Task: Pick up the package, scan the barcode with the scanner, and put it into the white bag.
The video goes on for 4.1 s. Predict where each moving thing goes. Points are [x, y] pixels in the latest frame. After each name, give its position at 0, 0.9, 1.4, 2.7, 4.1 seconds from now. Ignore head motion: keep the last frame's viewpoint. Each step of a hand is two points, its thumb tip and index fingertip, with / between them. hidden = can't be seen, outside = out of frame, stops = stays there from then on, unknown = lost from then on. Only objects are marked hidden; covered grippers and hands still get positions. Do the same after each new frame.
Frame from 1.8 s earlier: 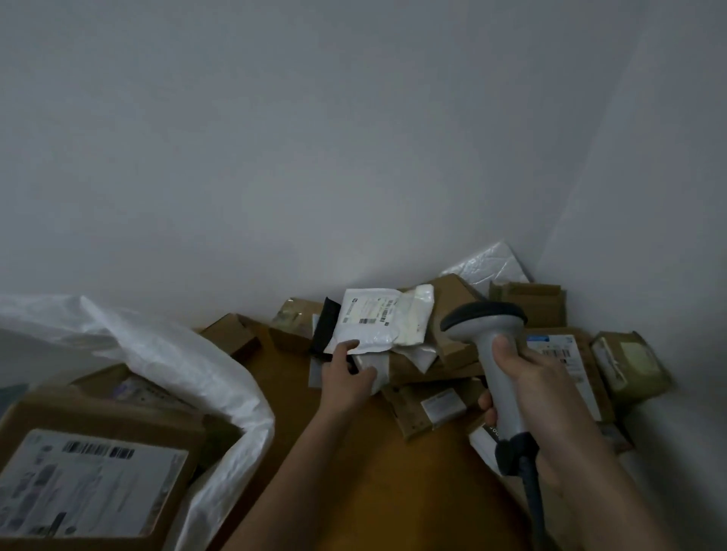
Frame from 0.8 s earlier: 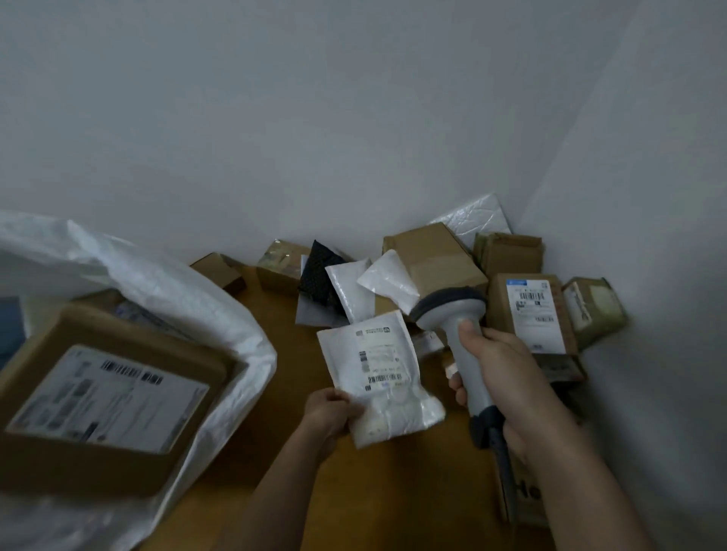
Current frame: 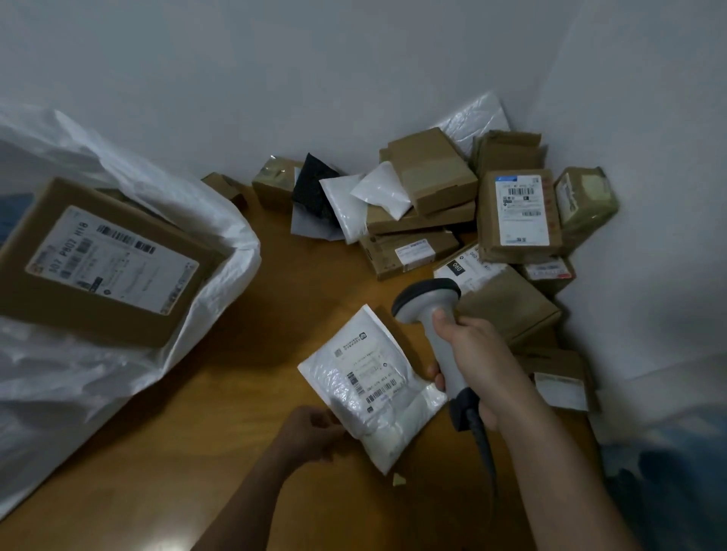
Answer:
gray barcode scanner: [437, 327] [458, 423] [460, 438] [491, 412] [280, 239]
white bubble mailer with torn top: [370, 385] [385, 431] [364, 387] [379, 335] [62, 195]
left hand: [345, 431]/[336, 433] [359, 441]/[326, 384] [350, 429]/[349, 412] [363, 386]/[358, 365] [85, 257]/outside
right hand: [432, 309]/[422, 333] [458, 403]/[439, 421] [463, 400]/[440, 421] [497, 370]/[459, 403] [231, 254]/[289, 226]

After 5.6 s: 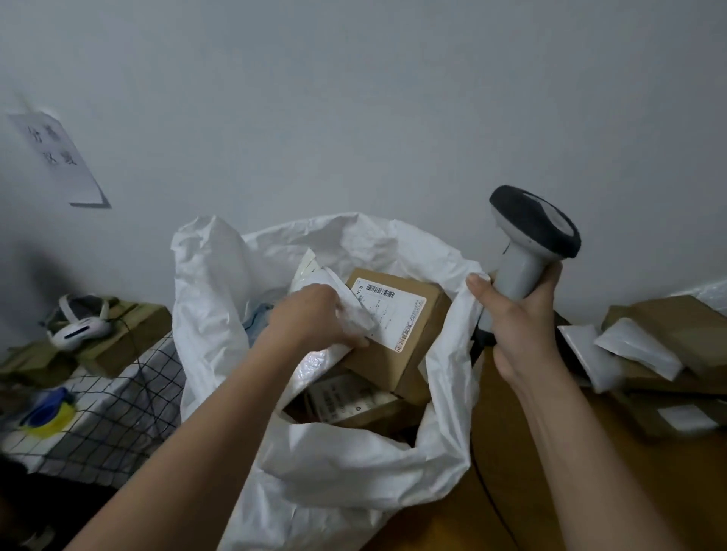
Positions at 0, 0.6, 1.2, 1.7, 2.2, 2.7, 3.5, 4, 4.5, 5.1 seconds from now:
gray barcode scanner: [525, 256] [405, 253] [404, 238] [387, 132] [411, 94] [400, 152] [414, 200] [393, 148] [408, 206] [709, 261]
white bubble mailer with torn top: [324, 312] [241, 316] stops
large white woven bag: [324, 392] [284, 377] [317, 363] [275, 327] [279, 312] [302, 339] [327, 357] [318, 349] [341, 369] [318, 355]
left hand: [363, 336]/[340, 309] [198, 260]/[192, 247] [204, 263]/[208, 282] [138, 236]/[139, 251] [110, 193]/[112, 208] [159, 232]/[161, 244] [171, 229]/[170, 234] [152, 229]/[151, 239] [194, 246]/[189, 240] [357, 213]/[342, 184]
right hand: [465, 280]/[520, 240] [362, 273]/[411, 239] [368, 254]/[412, 228] [344, 145]/[400, 118] [358, 114]/[423, 89] [358, 168]/[414, 141] [376, 208]/[430, 181] [344, 165]/[407, 139] [367, 226]/[426, 196] [622, 273]/[726, 241]

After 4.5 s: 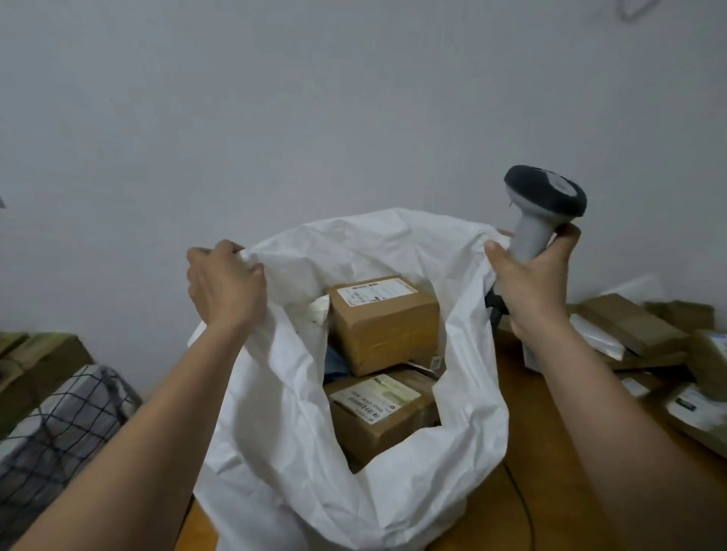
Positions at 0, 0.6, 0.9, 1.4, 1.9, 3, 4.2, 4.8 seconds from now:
gray barcode scanner: [536, 222] outside outside outside [597, 354] [708, 422] outside outside
large white woven bag: [358, 386] [324, 374] stops
flat cardboard box with torn label: hidden hidden [438, 341] [438, 341] [442, 337] [611, 469] [608, 486] [610, 433]
left hand: [252, 260]/[238, 252] [509, 228]/[490, 198] outside/[716, 286] [571, 380]/[549, 356] [457, 364]/[438, 337] [648, 519]/[615, 477] [636, 534]/[615, 528] [637, 478]/[614, 474]
right hand: [490, 239]/[547, 213] outside outside outside [585, 364]/[591, 349] [698, 436]/[691, 416] outside outside

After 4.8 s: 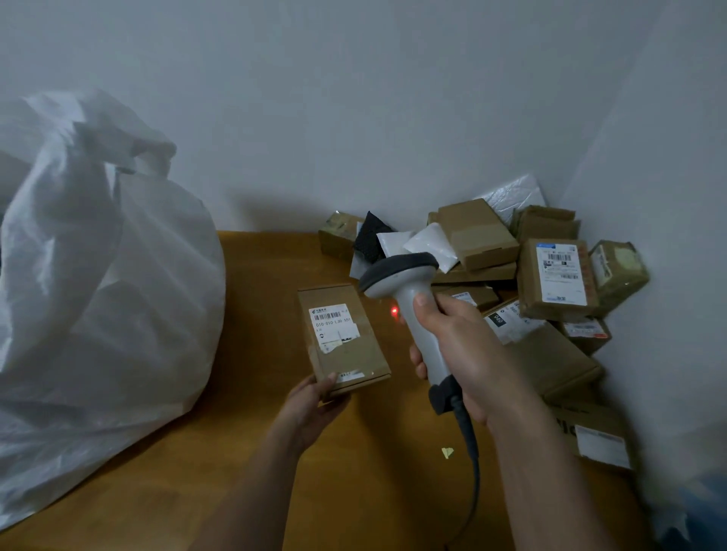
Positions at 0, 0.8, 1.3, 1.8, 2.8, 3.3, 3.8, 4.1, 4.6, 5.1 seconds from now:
gray barcode scanner: [413, 307] [410, 243] [397, 194] [267, 158] [426, 183] [483, 215] [494, 237] [485, 229] [468, 229] [458, 265]
flat cardboard box with torn label: [343, 337] [353, 285] [310, 224] outside [3, 235] stops
small white padded mailer: [394, 243] [394, 243] [394, 243] [394, 243] [394, 243] [394, 243] [396, 252] [392, 257] [371, 284] [370, 264]
left hand: [337, 379]/[336, 375] [349, 329]/[345, 324] [306, 272]/[287, 262] outside [308, 180]/[301, 167] [402, 269]/[394, 273] [399, 265]/[397, 271] [372, 255]/[373, 271] [346, 266]/[328, 261] [334, 265]/[337, 256]
right hand: [412, 292]/[395, 312] [410, 224]/[394, 253] [398, 174]/[373, 198] [271, 136]/[242, 160] [433, 166]/[410, 182] [484, 208]/[470, 216] [496, 231]/[482, 240] [489, 220]/[474, 226] [471, 219]/[456, 229] [424, 262]/[440, 267]

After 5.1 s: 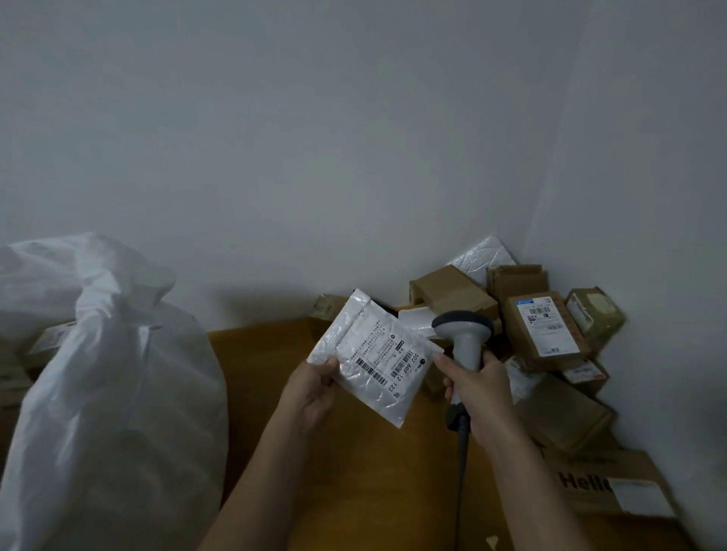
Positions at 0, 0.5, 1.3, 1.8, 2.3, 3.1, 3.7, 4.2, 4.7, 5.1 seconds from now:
gray barcode scanner: [465, 349] [440, 339] [418, 354] [424, 343] [421, 342] [378, 302] [300, 371] [503, 384] [677, 472] [645, 478]
small white padded mailer: [376, 357] [388, 388] [335, 387] [334, 379] [342, 374] [144, 260] outside hidden hidden hidden
cardboard box printed Hello: [608, 483] [608, 483] [608, 483] [608, 483] [608, 483] [608, 483] [608, 483] [608, 483] [596, 481] [528, 504]
left hand: [341, 365]/[340, 353] [346, 405]/[307, 345] [327, 423]/[324, 409] [327, 417]/[320, 403] [335, 413]/[329, 399] [147, 321]/[94, 303] outside [325, 359]/[309, 337] [581, 519]/[584, 476] [509, 544]/[507, 500]
right hand: [433, 352]/[448, 353] [418, 365]/[439, 333] [414, 335]/[403, 355] [422, 326]/[405, 356] [417, 324]/[405, 359] [376, 290]/[355, 315] [300, 351]/[283, 368] [506, 368]/[483, 385] [675, 461]/[653, 466] [639, 466]/[626, 482]

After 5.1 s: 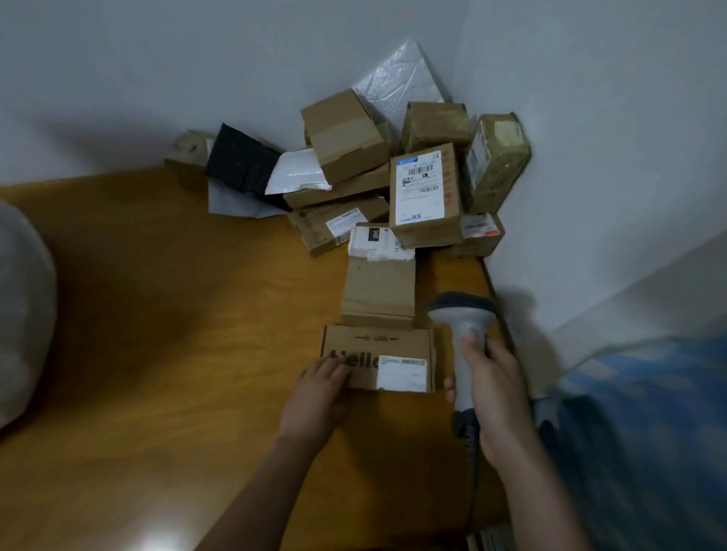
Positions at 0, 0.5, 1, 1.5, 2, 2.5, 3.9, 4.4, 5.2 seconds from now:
gray barcode scanner: [466, 339] [387, 350] [321, 345] [302, 354] [296, 374] [282, 339] [1, 344] hidden outside
cardboard box printed Hello: [377, 359] [336, 372] [260, 371] [238, 373] [253, 364] [214, 332] [116, 279] outside hidden
left hand: [344, 394]/[353, 357] [321, 414]/[303, 361] [232, 410]/[254, 405] [246, 414]/[261, 438] [198, 392]/[193, 388] [177, 385]/[163, 383] [89, 341]/[76, 343] outside outside
right hand: [464, 327]/[446, 342] [386, 337]/[371, 349] [316, 333]/[307, 349] [297, 342]/[288, 362] [294, 366]/[284, 377] [276, 331]/[267, 339] outside unknown

